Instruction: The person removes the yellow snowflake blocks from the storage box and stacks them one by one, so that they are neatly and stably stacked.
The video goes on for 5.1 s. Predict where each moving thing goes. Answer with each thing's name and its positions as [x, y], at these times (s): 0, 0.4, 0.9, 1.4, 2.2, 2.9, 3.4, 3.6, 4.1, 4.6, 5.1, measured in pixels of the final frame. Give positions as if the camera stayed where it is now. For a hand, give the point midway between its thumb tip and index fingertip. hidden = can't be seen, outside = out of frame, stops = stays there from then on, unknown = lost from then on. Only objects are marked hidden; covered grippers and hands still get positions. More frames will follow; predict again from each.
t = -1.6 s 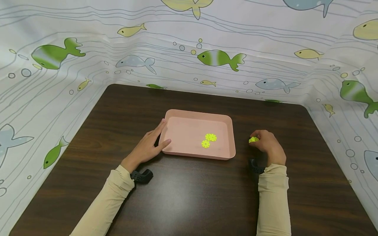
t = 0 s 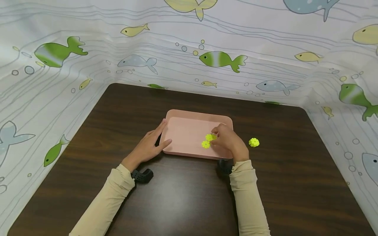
yellow snowflake block: [213, 138] [212, 138] [212, 137] [212, 135] [225, 128] [257, 140] [256, 140] stops
right hand: [208, 139] [210, 141] [208, 140] [206, 139] [221, 131] [256, 141] [254, 141] [253, 142] [252, 140] stops

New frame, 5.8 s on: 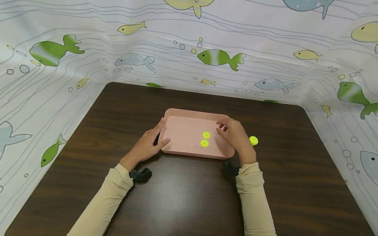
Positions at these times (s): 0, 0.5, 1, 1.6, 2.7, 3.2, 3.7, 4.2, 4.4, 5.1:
yellow snowflake block: [206, 135] [206, 135] [207, 135] [207, 133] [257, 137] [255, 138] stops
right hand: [215, 128] [204, 138] [202, 137] [202, 136] [256, 138] [254, 140] [253, 140] [235, 133] [212, 137] [201, 146]

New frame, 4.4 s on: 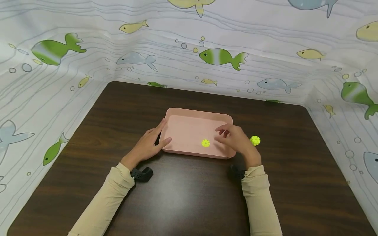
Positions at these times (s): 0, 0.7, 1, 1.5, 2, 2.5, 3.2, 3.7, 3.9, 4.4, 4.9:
yellow snowflake block: [206, 143] [205, 142] [203, 142] [202, 141] [214, 133] [241, 129] [258, 136] stops
right hand: [213, 137] [202, 146] [201, 145] [198, 145] [210, 137] [239, 130] [256, 137] [256, 138] [255, 138] [252, 139] [250, 136]

